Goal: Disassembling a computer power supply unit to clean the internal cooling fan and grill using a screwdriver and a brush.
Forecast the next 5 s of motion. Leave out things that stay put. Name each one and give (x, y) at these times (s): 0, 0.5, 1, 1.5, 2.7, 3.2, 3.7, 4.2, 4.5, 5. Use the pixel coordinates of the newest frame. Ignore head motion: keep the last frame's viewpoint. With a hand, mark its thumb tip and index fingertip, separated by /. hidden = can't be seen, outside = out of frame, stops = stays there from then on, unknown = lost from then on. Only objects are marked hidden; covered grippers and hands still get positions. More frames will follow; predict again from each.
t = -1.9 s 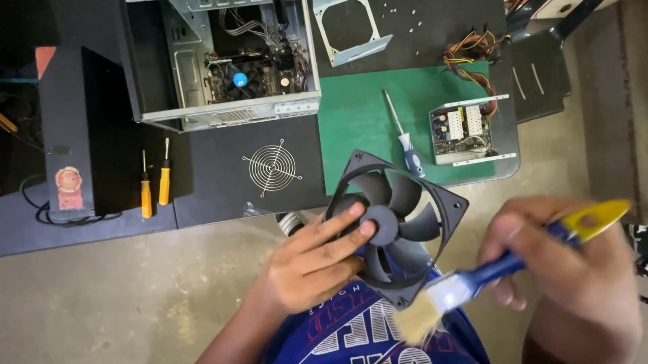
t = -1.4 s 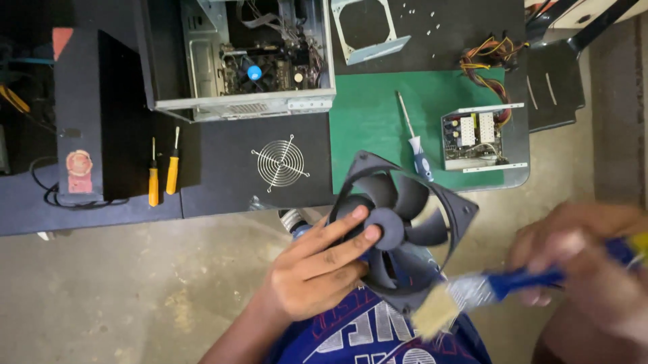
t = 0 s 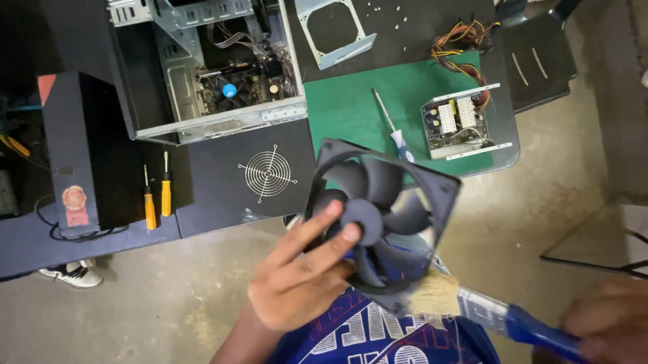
black cooling fan: (377, 222) (400, 228) (400, 227) (427, 252) (329, 287) (337, 282) (340, 286) (330, 290) stops
paintbrush with blue and yellow handle: (514, 323) (515, 303) (535, 278) (608, 236) (403, 284) (403, 260) (435, 253) (437, 320) (418, 327) (437, 313)
left hand: (352, 266)/(345, 269) (366, 274)/(368, 270) (375, 283)/(372, 270) (382, 312)/(368, 274) (316, 280)/(312, 241) (321, 275)/(326, 265) (314, 271)/(320, 267) (311, 277)/(313, 274) (314, 283)/(314, 279) (310, 278)/(309, 280)
right hand: (563, 347)/(554, 350) (595, 301)/(566, 302) (613, 253)/(558, 289) outside (345, 294)/(376, 278) (353, 275)/(368, 257) (429, 250)/(432, 253) (442, 345)/(459, 331) (430, 326)/(424, 326) (416, 304)/(448, 314)

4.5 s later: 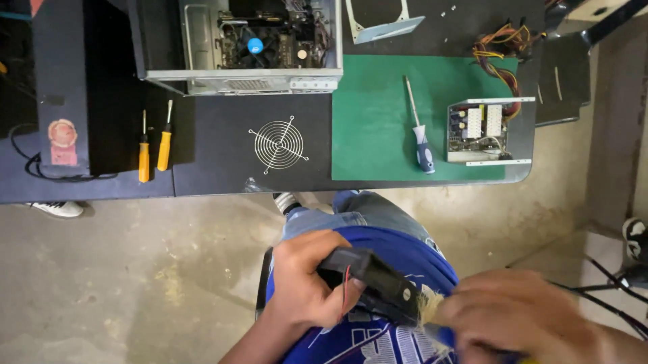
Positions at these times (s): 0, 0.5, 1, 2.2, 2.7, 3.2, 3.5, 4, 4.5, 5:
black cooling fan: (372, 286) (369, 285) (365, 290) (367, 288) (372, 290) (344, 276) (356, 288) (298, 233) (307, 246) (295, 260)
paintbrush with blue and yellow handle: (461, 337) (490, 328) (490, 323) (464, 322) (471, 323) (516, 237) (536, 199) (548, 233) (541, 233) (428, 337)
left hand: (356, 275)/(349, 269) (355, 270)/(343, 270) (346, 280)/(336, 273) (348, 280)/(323, 273) (351, 293)/(332, 276) (294, 339)/(294, 263) (331, 317)/(308, 276) (244, 191)/(290, 176) (261, 215)/(316, 206) (260, 200)/(307, 229)
right hand: (473, 338)/(469, 338) (474, 317)/(495, 329) (495, 316)/(468, 316) (432, 344)/(463, 330) (480, 303)/(474, 313) unknown

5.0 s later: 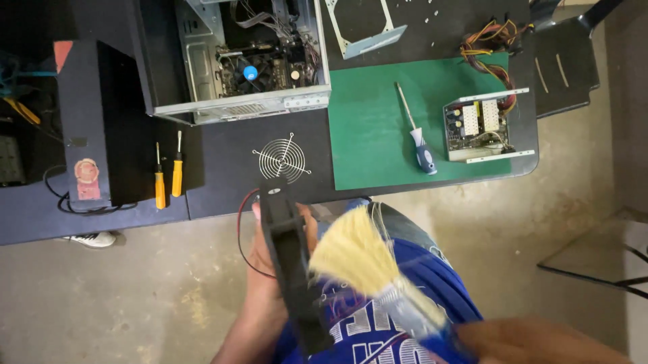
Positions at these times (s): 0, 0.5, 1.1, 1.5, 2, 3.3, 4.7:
black cooling fan: (292, 263) (313, 268) (316, 244) (321, 250) (320, 249) (350, 236) (253, 216)
paintbrush with blue and yellow handle: (430, 332) (442, 319) (432, 291) (450, 294) (457, 303) (482, 286) (539, 272)
left hand: (255, 209)/(301, 233) (279, 205)/(324, 230) (264, 220)/(313, 207) (270, 220)/(330, 242) (272, 226)/(325, 212) (303, 211)/(326, 205) (240, 179)/(264, 183)
right hand: (460, 330)/(441, 311) (442, 341)/(447, 340) (466, 303)/(441, 335) (477, 301)/(468, 348) (482, 314)/outside (521, 294)/(489, 319) (542, 285)/(501, 294)

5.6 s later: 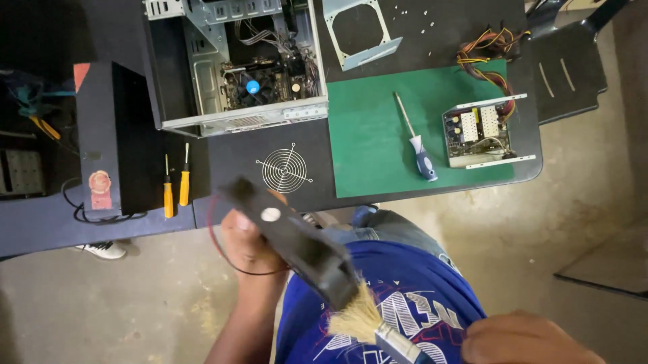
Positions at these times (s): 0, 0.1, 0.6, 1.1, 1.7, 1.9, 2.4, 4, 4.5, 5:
black cooling fan: (294, 245) (313, 247) (315, 247) (321, 246) (343, 244) (339, 243) (335, 242) (292, 218) (253, 204) (238, 208)
paintbrush with blue and yellow handle: (410, 353) (407, 343) (443, 339) (425, 338) (429, 321) (438, 320) (435, 320) hidden hidden hidden
left hand: (254, 220)/(279, 210) (263, 218)/(282, 221) (269, 214)/(289, 225) (277, 212)/(291, 224) (297, 209)/(315, 219) (295, 206)/(315, 223) (290, 203)/(302, 226) (251, 191)/(287, 208) (232, 201)/(251, 209) (220, 202)/(233, 192)
right hand: outside outside outside/(483, 355) outside (458, 327)/(477, 351) (468, 324)/(455, 324) (482, 339)/(461, 335) unknown

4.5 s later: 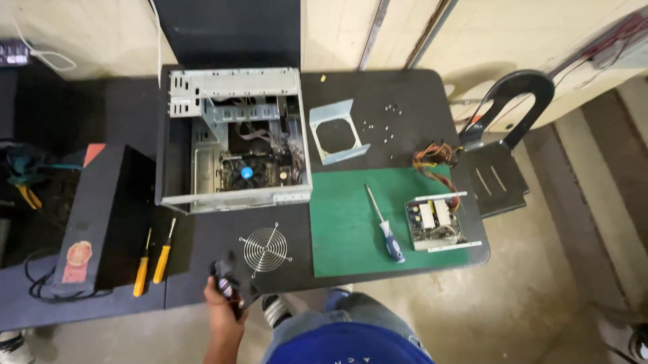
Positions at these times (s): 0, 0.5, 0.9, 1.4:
black cooling fan: (232, 282) (213, 287) (217, 264) (223, 264)
paintbrush with blue and yellow handle: hidden hidden (340, 252) (358, 257)
left hand: (211, 278)/(229, 288) (195, 280)/(210, 270) (201, 266)/(213, 269) (210, 265)/(224, 269)

